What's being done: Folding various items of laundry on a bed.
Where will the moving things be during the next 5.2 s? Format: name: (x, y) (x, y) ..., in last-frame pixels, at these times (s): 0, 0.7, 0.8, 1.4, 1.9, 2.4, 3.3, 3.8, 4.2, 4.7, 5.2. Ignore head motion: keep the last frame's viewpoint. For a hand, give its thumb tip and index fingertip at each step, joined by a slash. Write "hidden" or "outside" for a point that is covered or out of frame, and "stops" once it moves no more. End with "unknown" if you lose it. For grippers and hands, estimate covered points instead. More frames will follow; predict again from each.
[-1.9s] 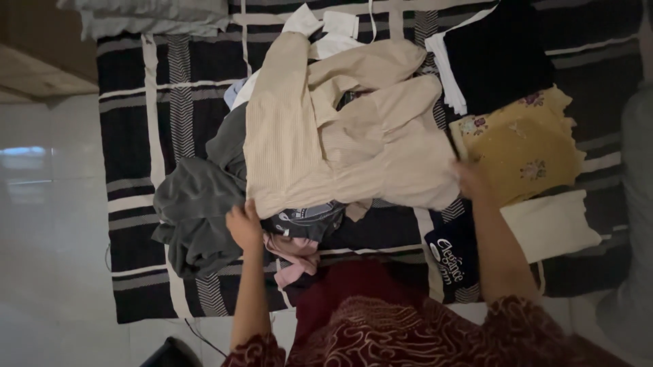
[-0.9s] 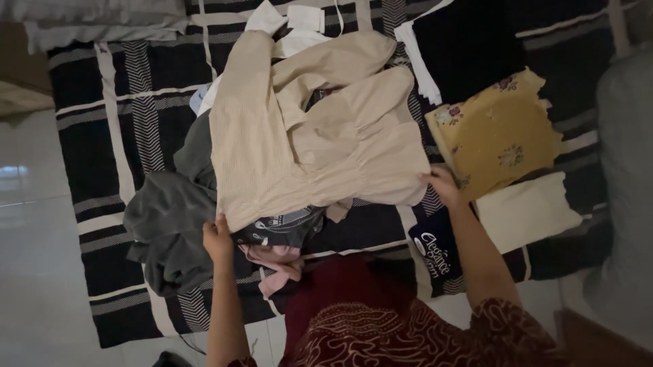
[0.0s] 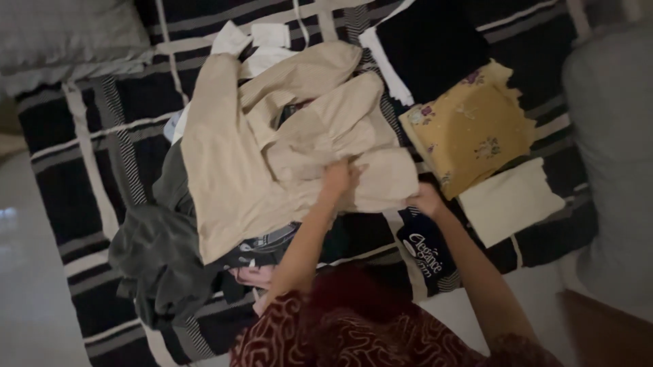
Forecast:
beige long-sleeved blouse: (291, 153) (299, 147) (301, 145) (291, 153) (304, 145) (305, 148) (311, 135) (311, 142) (308, 145) (308, 141) (295, 139)
left hand: (358, 167)/(352, 153) (374, 241)/(380, 235) (375, 238)/(377, 231) (365, 146)/(352, 125) (233, 228)/(212, 234) (237, 244)/(221, 236) (234, 180)/(226, 179) (228, 229)/(228, 229) (228, 236)/(224, 237) (234, 238)/(233, 245) (241, 234)/(225, 227)
right hand: (404, 201)/(401, 191) (406, 228)/(403, 214) (401, 231)/(402, 206) (402, 201)/(400, 202) (419, 187)/(415, 185) (422, 187)/(423, 185) (443, 160)/(450, 155) (436, 170)/(439, 170) (431, 175)/(431, 177) (385, 151)/(385, 145) (236, 146)/(218, 148)

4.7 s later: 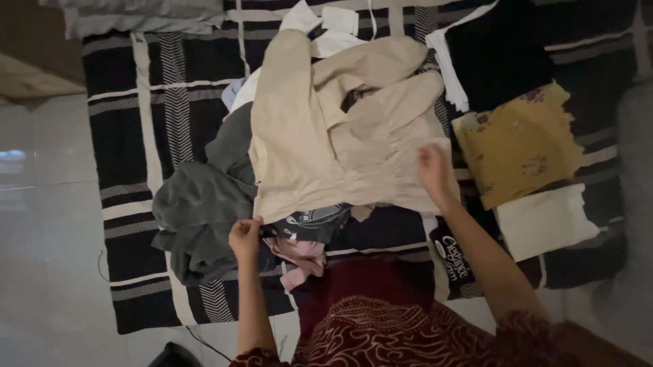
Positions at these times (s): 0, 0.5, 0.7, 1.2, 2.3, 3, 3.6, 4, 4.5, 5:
left hand: (258, 217)/(256, 224) (269, 213)/(255, 203) (283, 193)/(268, 187) (278, 191)/(271, 188) (275, 198)/(276, 188) (330, 168)/(330, 145) (315, 153)/(307, 145) (314, 152)/(314, 137) (334, 172)/(332, 148) (335, 192)/(333, 159)
right hand: (420, 155)/(421, 149) (282, 125)/(265, 124) (272, 126)/(263, 126) (343, 64)/(344, 65) (434, 186)/(432, 179) (426, 166)/(429, 163) (418, 171)/(421, 149) (426, 152)/(423, 143) (429, 127)/(426, 120) (426, 141)/(429, 148)

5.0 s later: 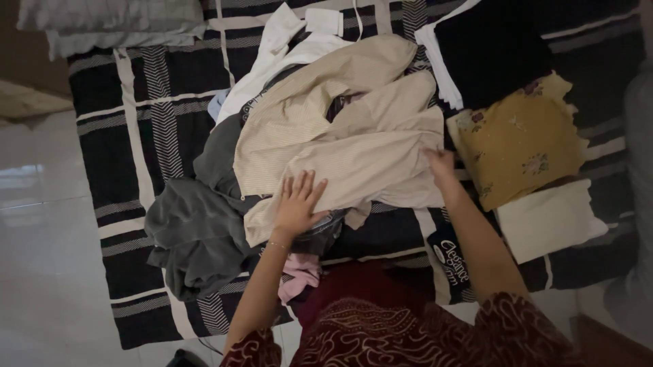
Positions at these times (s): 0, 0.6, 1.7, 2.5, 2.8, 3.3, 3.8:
beige long-sleeved blouse: (339, 136) (345, 134) (338, 139) (338, 132) (336, 140) (334, 144) (320, 135)
left hand: (329, 211)/(325, 178) (326, 202)/(320, 174) (295, 166)/(293, 168) (304, 179)/(291, 155) (302, 131)/(300, 104) (284, 88)/(275, 83) (225, 56)/(207, 34)
right hand: (424, 148)/(429, 153) (443, 171)/(444, 166) (315, 145)/(320, 144) (411, 168)/(416, 148) (412, 120)/(411, 104) (360, 125)/(359, 116) (420, 95)/(419, 87)

